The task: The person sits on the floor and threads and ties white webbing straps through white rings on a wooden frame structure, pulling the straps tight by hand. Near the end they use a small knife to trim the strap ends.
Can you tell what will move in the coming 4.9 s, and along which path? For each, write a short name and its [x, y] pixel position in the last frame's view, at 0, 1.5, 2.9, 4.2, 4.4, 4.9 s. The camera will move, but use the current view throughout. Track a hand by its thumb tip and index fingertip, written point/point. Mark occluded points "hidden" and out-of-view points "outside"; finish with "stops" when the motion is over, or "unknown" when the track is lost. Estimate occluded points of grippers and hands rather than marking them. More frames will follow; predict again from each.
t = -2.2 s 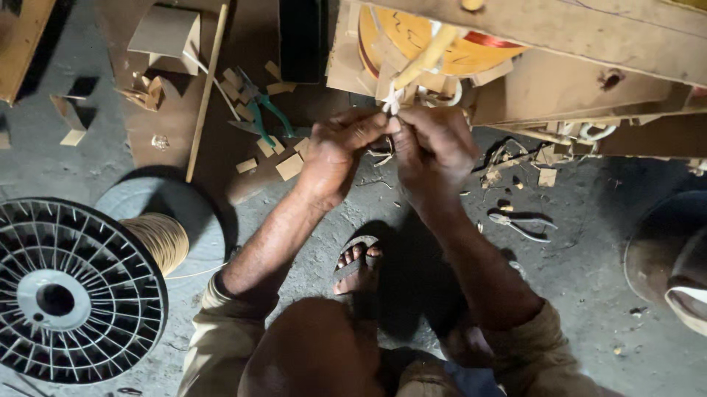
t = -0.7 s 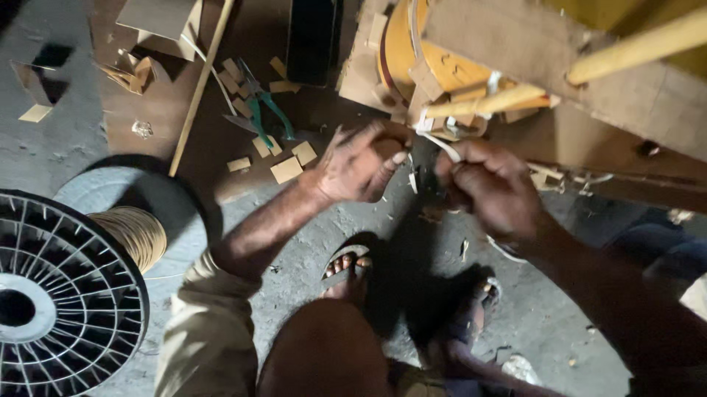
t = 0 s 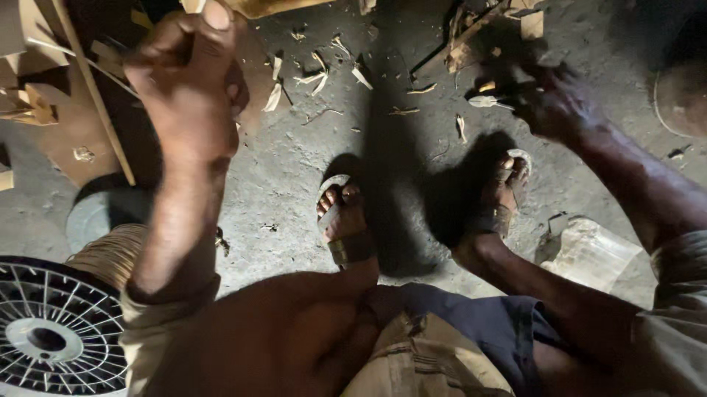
black-handled metal cutters: [499, 101] [313, 21] [407, 112] [436, 113] stops
white webbing strap: [199, 6] [235, 23] [291, 75] [345, 109] [406, 67] [374, 83]
left hand: [220, 13]/[230, 45] [236, 27]/[251, 44] [219, 47]/[206, 42] [340, 113]/[330, 110] [378, 141]/[378, 95] [374, 123]/[367, 72]
right hand: [513, 115]/[517, 96] [316, 64]/[346, 48] [377, 94]/[362, 95] [372, 98]/[356, 88] [436, 72]/[435, 52] [409, 73]/[418, 67]

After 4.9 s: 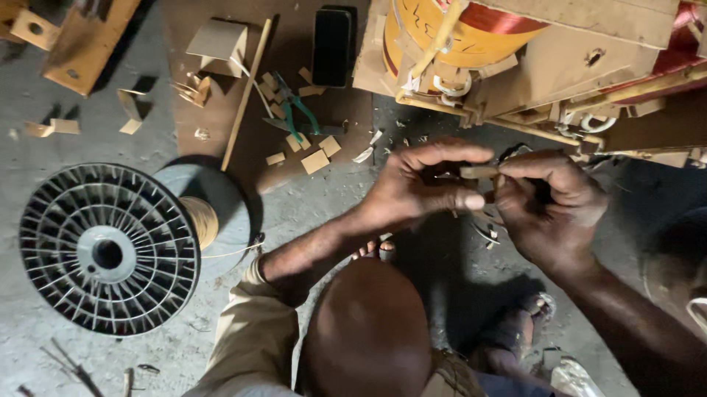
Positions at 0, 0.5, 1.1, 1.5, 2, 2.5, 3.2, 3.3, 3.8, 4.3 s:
white webbing strap: [479, 173] [502, 180] [502, 158] [562, 84] [549, 72] [554, 75] [542, 118] [550, 109] [569, 113] [564, 98]
left hand: [471, 196]/[480, 165] [489, 183]/[499, 174] [498, 131]/[474, 149] [529, 95]/[525, 45] [503, 94]/[514, 39] [533, 78]/[547, 52] [523, 142]/[529, 139] [532, 139]/[538, 131] [555, 115]/[551, 117] [555, 113]/[562, 110]
right hand: [502, 176]/[512, 174] [493, 191]/[509, 179] [512, 163]/[531, 146] [579, 100]/[583, 87] [572, 87]/[581, 70] [559, 92]/[576, 69] [509, 178]/[511, 170] [545, 160]/[540, 151] [562, 143]/[572, 136] [577, 103]/[608, 93]

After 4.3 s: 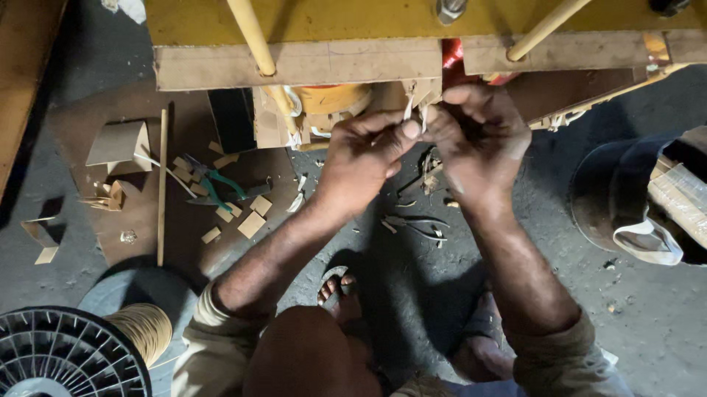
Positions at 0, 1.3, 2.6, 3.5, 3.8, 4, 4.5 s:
left hand: [414, 129]/[421, 123] [401, 129]/[410, 97] [396, 132]/[399, 133] [409, 127]/[422, 115] [416, 130]/[425, 116] [416, 130]/[424, 117] [411, 130]/[419, 117]
right hand: [427, 116]/[446, 101] [412, 155]/[428, 149] [423, 160]/[438, 158] [400, 177]/[430, 165] [418, 150]/[439, 139] [444, 143]/[439, 119] [428, 128]/[441, 121]

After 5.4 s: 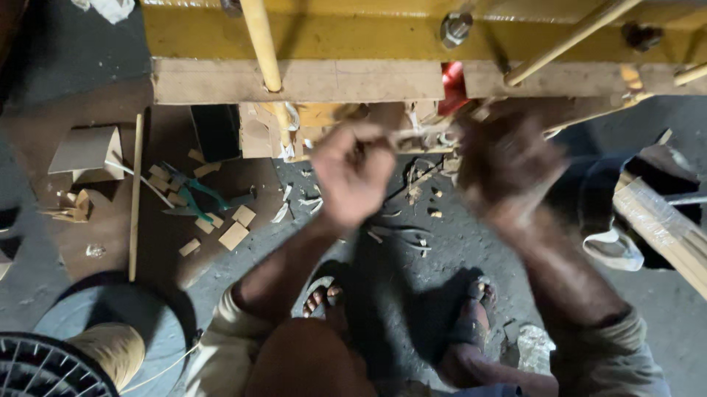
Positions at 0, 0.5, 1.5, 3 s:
black-handled metal cutters: [399, 235] [399, 235] [385, 240] [426, 162]
white webbing strap: [418, 131] [429, 154] hidden [404, 128]
left hand: [388, 144]/[391, 141] [411, 161]/[405, 169] unknown
right hand: [466, 126]/[461, 109] [445, 168]/[426, 168] [401, 255]/[403, 246] [425, 192]/[440, 178]

